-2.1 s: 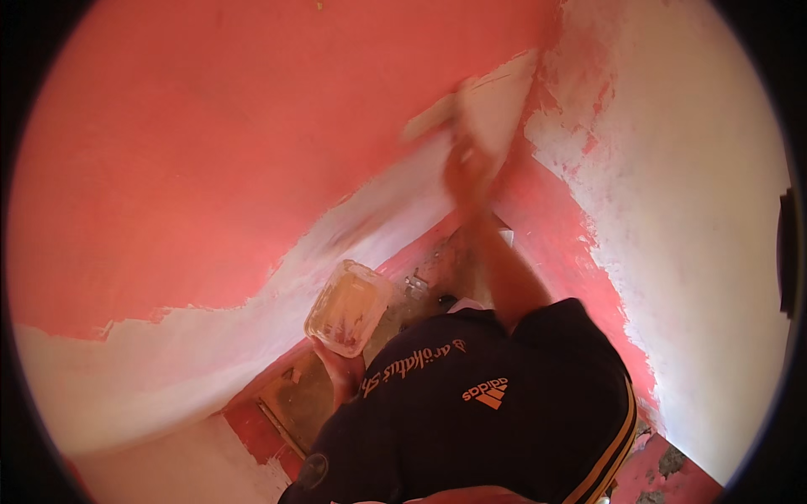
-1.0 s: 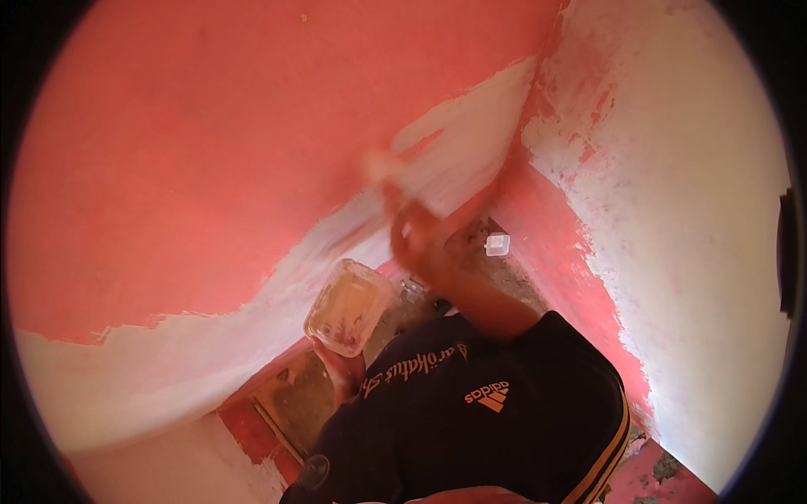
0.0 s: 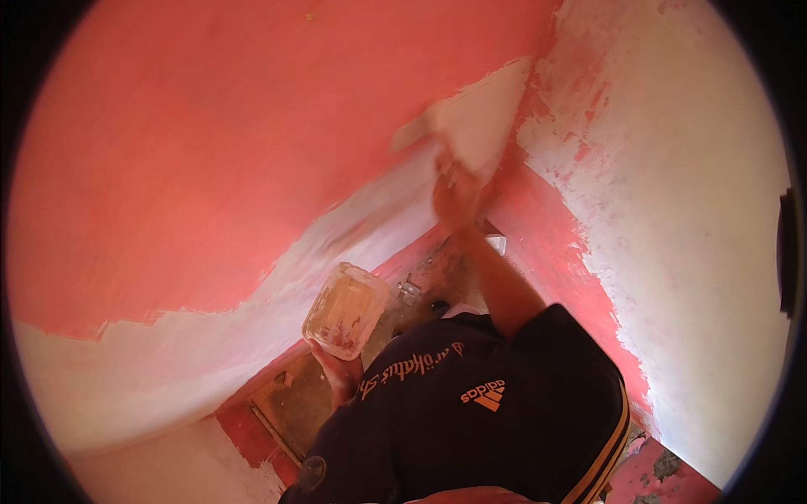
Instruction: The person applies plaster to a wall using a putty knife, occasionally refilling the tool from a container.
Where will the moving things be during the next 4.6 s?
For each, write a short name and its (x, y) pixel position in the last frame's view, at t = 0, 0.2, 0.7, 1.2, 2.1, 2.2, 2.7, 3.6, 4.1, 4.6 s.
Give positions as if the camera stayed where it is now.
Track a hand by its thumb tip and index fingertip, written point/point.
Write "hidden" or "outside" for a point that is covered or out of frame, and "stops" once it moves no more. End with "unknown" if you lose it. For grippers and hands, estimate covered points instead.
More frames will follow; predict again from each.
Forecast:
wide putty knife: (439, 130) (520, 99) (475, 119) (390, 188) (366, 172) (371, 217) (343, 220) (354, 207) (331, 209) (361, 172)
clear plastic tub of plaster: (344, 314) (343, 315) (338, 318) (331, 318) (288, 354) (289, 353) (291, 355) (297, 351) stops
right hand: (452, 166)/(445, 151) (523, 118)/(507, 117) (476, 138)/(466, 141) (406, 216)/(395, 205) (377, 207)/(376, 201) (385, 241)/(383, 227) (369, 241)/(373, 230) (364, 225)/(360, 199) (366, 210)/(363, 190) (365, 212)/(362, 195)

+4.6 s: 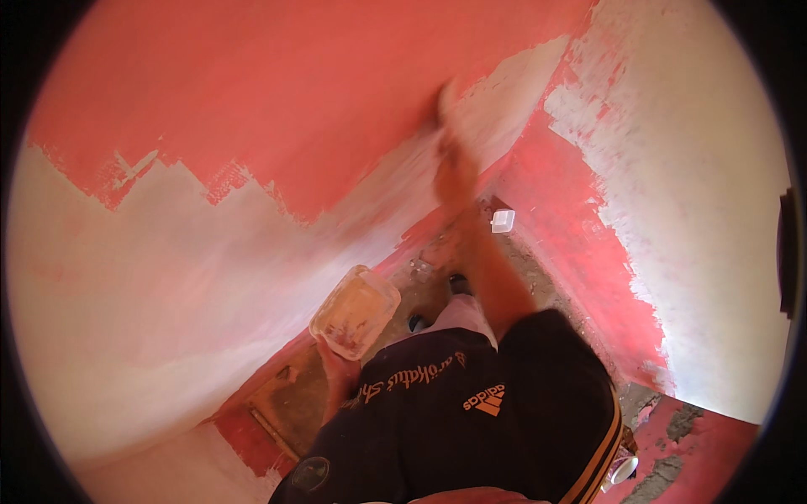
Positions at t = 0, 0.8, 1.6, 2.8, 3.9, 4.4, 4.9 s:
wide putty knife: (449, 110) (530, 76) (454, 122) (562, 85) (555, 91) (540, 130) (475, 177)
clear plastic tub of plaster: (354, 311) (371, 297) (412, 277) (439, 279) (446, 275) (447, 283) (445, 295)
left hand: (314, 335)/(330, 317) (330, 321)/(344, 302) (382, 306)/(388, 285) (418, 303)/(418, 290) (419, 298)/(424, 285) (416, 305)/(424, 291) (414, 317)/(424, 305)
right hand: (451, 145)/(447, 132) (530, 91)/(521, 97) (483, 149)/(470, 136) (544, 110)/(539, 108) (558, 103)/(551, 101) (538, 130)/(535, 125) (489, 188)/(481, 170)

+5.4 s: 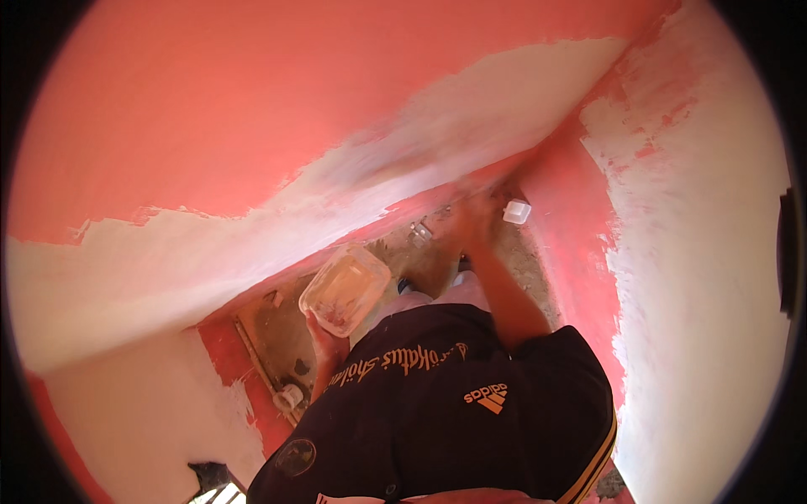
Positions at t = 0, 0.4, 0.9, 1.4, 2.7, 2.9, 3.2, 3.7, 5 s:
wide putty knife: (464, 189) (575, 92) (560, 109) (420, 168) (414, 164) (518, 136) (496, 118) (569, 87) (572, 118)
right hand: (453, 191)/(457, 175) (573, 103)/(564, 106) (565, 114)/(553, 113) (430, 181)/(430, 160) (421, 179)/(422, 167) (504, 140)/(506, 132) (493, 126)/(504, 120) (559, 103)/(561, 99) (567, 128)/(567, 122)

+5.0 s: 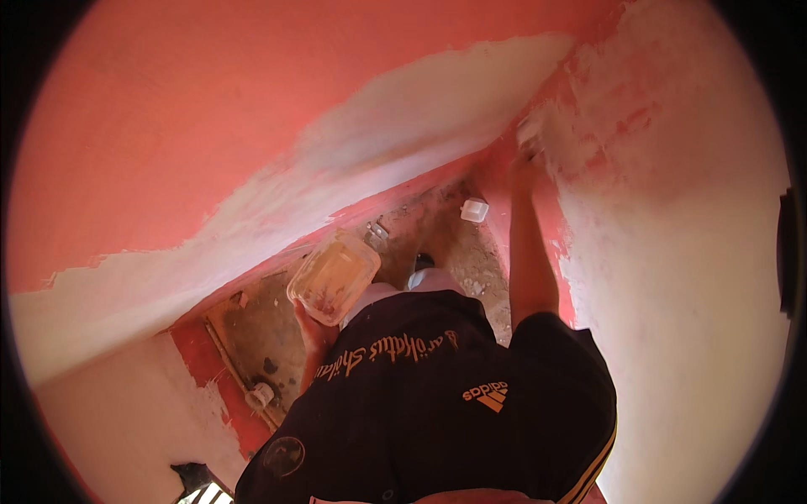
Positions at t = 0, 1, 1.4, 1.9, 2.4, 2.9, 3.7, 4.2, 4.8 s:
wide putty knife: (528, 136) (417, 127) (563, 74) (578, 79) (391, 118) (330, 189) (407, 162) (470, 182) (394, 163)
left hand: (294, 299)/(315, 278) (296, 292)/(313, 266) (298, 290)/(314, 264) (296, 294)/(311, 268) (298, 295)/(314, 271) (296, 293)/(312, 269) (293, 301)/(302, 281) (293, 283)/(304, 266) (293, 286)/(305, 272)
right hand: (523, 145)/(524, 139) (435, 151)/(437, 130) (557, 87)/(549, 85) (563, 94)/(561, 86) (409, 152)/(403, 132) (337, 209)/(324, 197) (411, 193)/(418, 172) (477, 201)/(481, 187) (402, 193)/(404, 171)

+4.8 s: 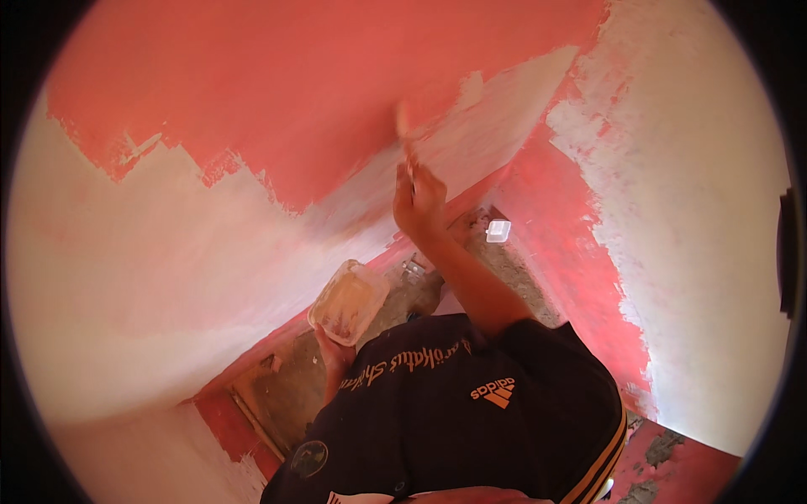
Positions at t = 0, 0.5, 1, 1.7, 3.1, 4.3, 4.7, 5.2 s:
wide putty knife: (405, 134) (400, 159) (438, 155) (583, 83) (488, 24) (449, 48) (532, 52) (503, 83)
clear plastic tub of plaster: (348, 302) (354, 305) (355, 309) (356, 314) (364, 312) (370, 322) (369, 325) (367, 329)
right hand: (422, 167)/(418, 142) (426, 183)/(418, 172) (477, 164)/(464, 154) (594, 89)/(573, 86) (489, 50)/(484, 36) (452, 77)/(446, 62) (530, 70)/(524, 60) (487, 120)/(485, 107)

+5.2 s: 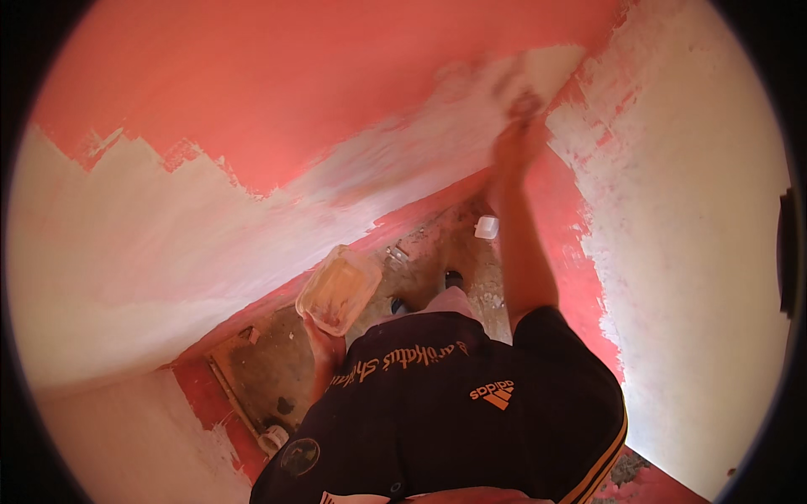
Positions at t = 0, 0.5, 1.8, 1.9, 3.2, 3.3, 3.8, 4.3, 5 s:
wide putty knife: (517, 86) (475, 109) (495, 80) (426, 112) (370, 184) (449, 126) (389, 121) (449, 79) (295, 194)
clear plastic tub of plaster: (339, 290) hidden (338, 282) (338, 282) (344, 273) (343, 274) (342, 275) (338, 281) (337, 293)
right hand: (493, 115)/(494, 103) (485, 133)/(481, 115) (463, 127)/(461, 108) (434, 148)/(429, 128) (398, 196)/(386, 172) (462, 149)/(456, 129) (414, 162)/(400, 139) (450, 119)/(445, 98) (342, 213)/(324, 199)

